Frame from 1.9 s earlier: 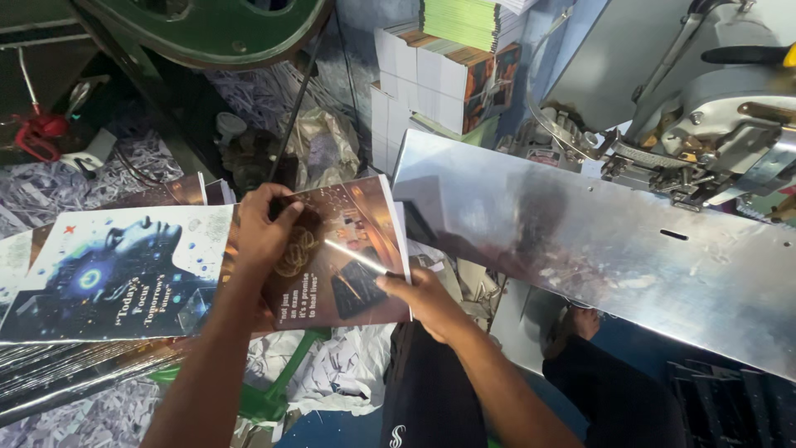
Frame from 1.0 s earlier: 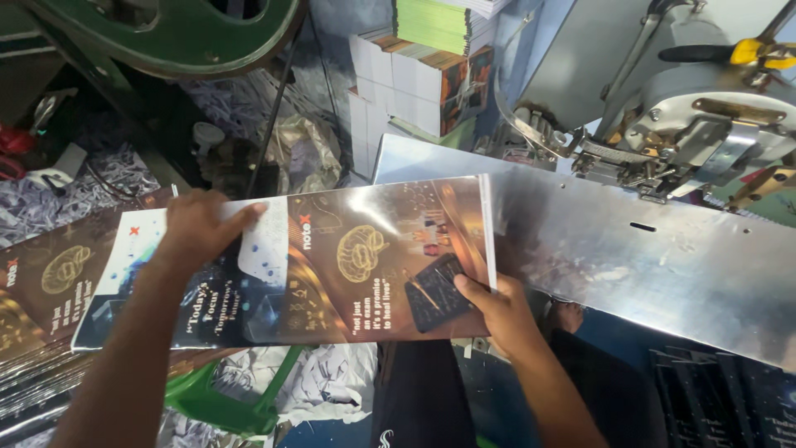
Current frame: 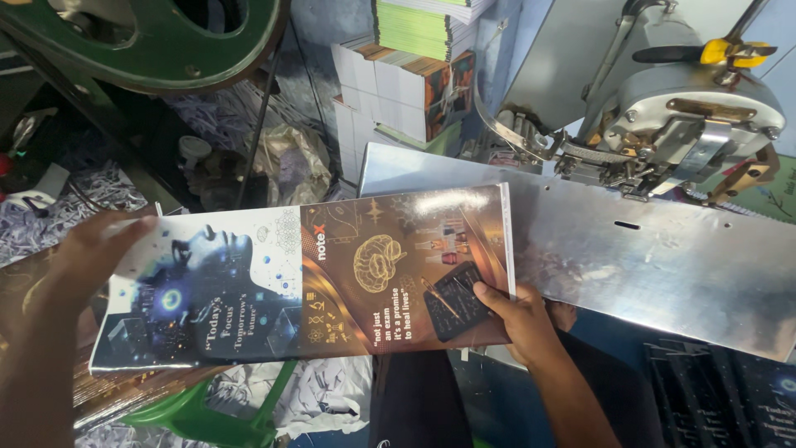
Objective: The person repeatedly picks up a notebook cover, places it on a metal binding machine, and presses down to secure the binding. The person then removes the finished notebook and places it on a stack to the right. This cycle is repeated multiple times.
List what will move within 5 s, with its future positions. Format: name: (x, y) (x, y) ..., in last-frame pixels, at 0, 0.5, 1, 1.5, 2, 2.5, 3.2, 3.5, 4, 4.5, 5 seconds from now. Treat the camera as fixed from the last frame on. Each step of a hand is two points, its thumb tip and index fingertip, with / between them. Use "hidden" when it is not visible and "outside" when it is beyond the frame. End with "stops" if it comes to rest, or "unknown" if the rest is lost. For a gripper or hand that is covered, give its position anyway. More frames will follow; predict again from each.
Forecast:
long blue and brown noteX notebook: (302, 280) (312, 272) (313, 238) (311, 232) (269, 199) (267, 138) (368, 188) (395, 196) (430, 206) (458, 213) (469, 216)
left hand: (144, 224)/(134, 226) (108, 298)/(94, 299) (44, 244)/(32, 229) (73, 162)/(57, 142) (62, 103)/(61, 89) (123, 63)/(114, 45) (248, 107)/(241, 93) (285, 121)/(281, 111) (313, 129)/(312, 117) (335, 135)/(332, 122) (344, 137)/(340, 125)
right hand: (481, 288)/(473, 280) (488, 283)/(477, 276) (514, 249)/(495, 242) (561, 240)/(547, 280) (509, 255)/(490, 256) (471, 211)/(459, 218) (537, 189)/(530, 204) (566, 197)/(581, 213) (602, 208)/(624, 225) (641, 213)/(681, 204) (654, 224)/(671, 195)

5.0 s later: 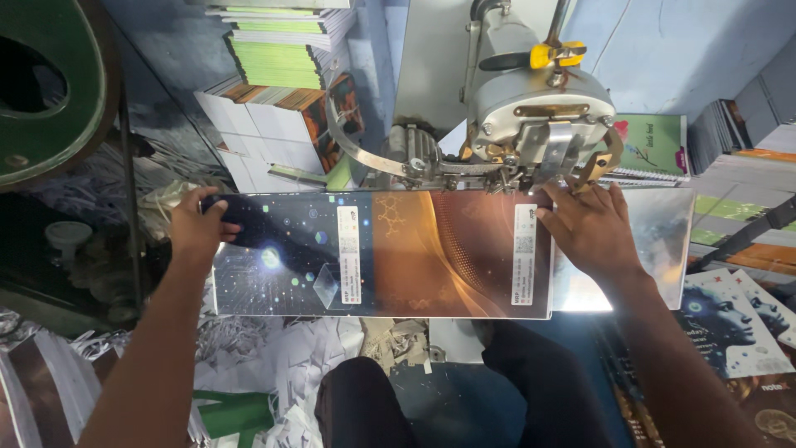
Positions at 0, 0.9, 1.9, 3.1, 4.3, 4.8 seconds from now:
long blue and brown noteX notebook: (374, 253) (395, 256) (440, 254) (494, 255) (540, 254) (555, 251)
left hand: (224, 202)/(218, 189) (244, 209)/(240, 196) (286, 207)/(277, 188) (339, 211)/(328, 191) (373, 227)/(367, 207) (388, 229)/(388, 209)
right hand: (542, 217)/(550, 185) (567, 219)/(571, 190) (613, 215)/(619, 180) (667, 210)/(680, 188) (555, 215)/(565, 180) (569, 213)/(583, 188)

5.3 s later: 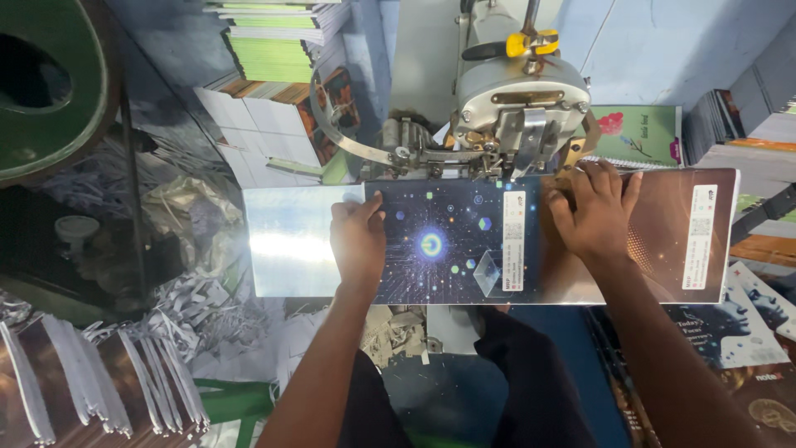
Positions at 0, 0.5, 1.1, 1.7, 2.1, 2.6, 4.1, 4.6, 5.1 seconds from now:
long blue and brown noteX notebook: (540, 239) (573, 240) (597, 237) (616, 238) (632, 236) (647, 236) (675, 236) (707, 236) outside
left hand: (380, 215)/(378, 196) (405, 219)/(408, 196) (430, 219)/(434, 193) (448, 219)/(454, 193) (462, 217)/(469, 191) (480, 217)/(485, 189) (496, 222)/(500, 193) (515, 241)/(502, 193) (515, 246)/(504, 195)
right hand: (554, 197)/(572, 171) (512, 196)/(528, 171) (538, 195)/(553, 170) (522, 202)/(527, 173) (527, 205)/(533, 170) (545, 205)/(551, 171) (673, 223)/(642, 168) (712, 219)/(694, 168) outside

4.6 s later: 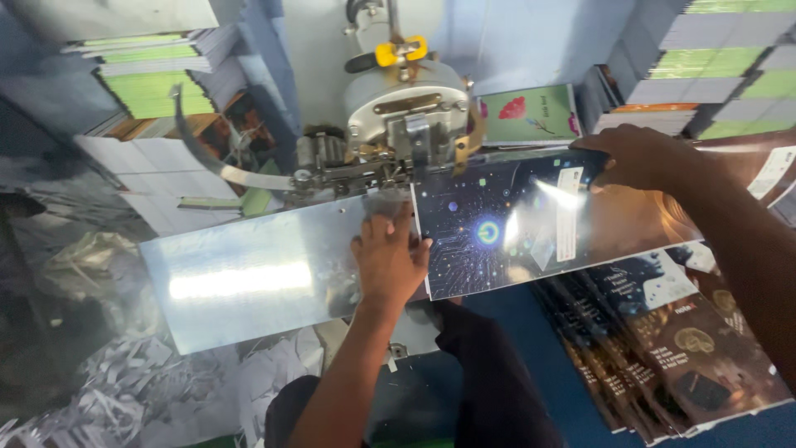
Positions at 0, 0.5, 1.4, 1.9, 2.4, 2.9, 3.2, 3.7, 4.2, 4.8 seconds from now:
long blue and brown noteX notebook: (592, 209) (672, 229) outside (682, 311) (645, 306) stops
left hand: (429, 245)/(407, 202) (431, 250)/(410, 203) (421, 249)/(402, 205) (423, 248)/(403, 206) (426, 249)/(406, 205) (424, 253)/(409, 206) (406, 259)/(401, 222) (360, 259)/(353, 253) (331, 263)/(327, 248) (206, 340)/(180, 318)
right hand: (596, 192)/(575, 148) (681, 215)/(683, 190) outside (675, 328)/(668, 294) (680, 289)/(691, 252) (658, 237)/(672, 193) (594, 217)/(597, 179) (449, 246)/(438, 215) (379, 257)/(367, 222) (357, 267)/(354, 226)

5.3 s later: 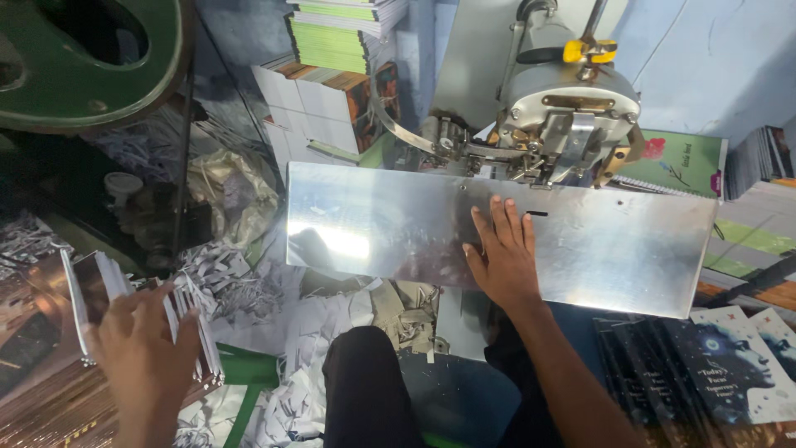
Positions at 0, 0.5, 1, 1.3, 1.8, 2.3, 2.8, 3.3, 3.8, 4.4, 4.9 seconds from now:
long blue and brown noteX notebook: (31, 324) (31, 324) (31, 324) (4, 316) outside outside (30, 361) (84, 348) (100, 341) (92, 337) (161, 320)
left hand: (196, 320)/(167, 290) (109, 355)/(60, 343) (70, 375)/(53, 349) (47, 373)/(44, 371) (96, 375)/(95, 357) (196, 353)/(197, 340) (259, 356)/(252, 335) (209, 253)/(196, 239) (209, 255)/(211, 249) (205, 254)/(200, 248) (226, 243)/(213, 253)
right hand: (468, 248)/(477, 211) (467, 247)/(477, 209) (464, 247)/(474, 210) (466, 247)/(476, 209) (466, 247)/(476, 211) (324, 300)/(323, 281) (273, 308)/(271, 299) (314, 304)/(312, 293) (322, 306)/(331, 286) (305, 314)/(302, 314) (363, 309)/(358, 311)

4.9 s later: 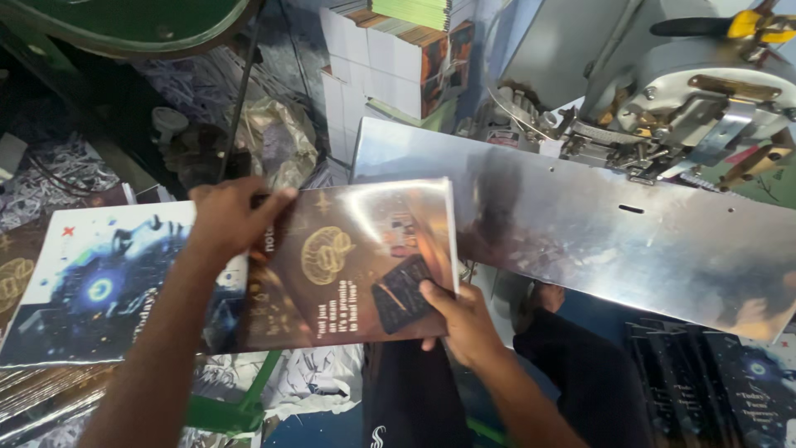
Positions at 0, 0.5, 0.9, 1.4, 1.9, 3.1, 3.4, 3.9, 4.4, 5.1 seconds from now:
long blue and brown noteX notebook: (245, 274) (314, 257) (336, 245) (367, 206) (341, 230) (252, 117) (279, 131) (342, 164) (392, 181) (453, 197)
left hand: (287, 193)/(269, 201) (205, 183)/(181, 177) (176, 164)/(130, 139) (90, 203)/(101, 172) (89, 168)/(81, 157) (84, 52)/(76, 45) (120, 54)/(114, 47) (192, 73)/(187, 62) (258, 94)/(257, 85) (319, 109)/(320, 100)
right hand: (427, 287)/(416, 287) (499, 293)/(486, 291) (521, 292)/(513, 279) (557, 276)/(548, 280) (605, 259)/(561, 257) (490, 214)/(471, 204) (490, 186)/(481, 199) (512, 178)/(513, 181) (557, 192)/(577, 209) (631, 209)/(650, 226)

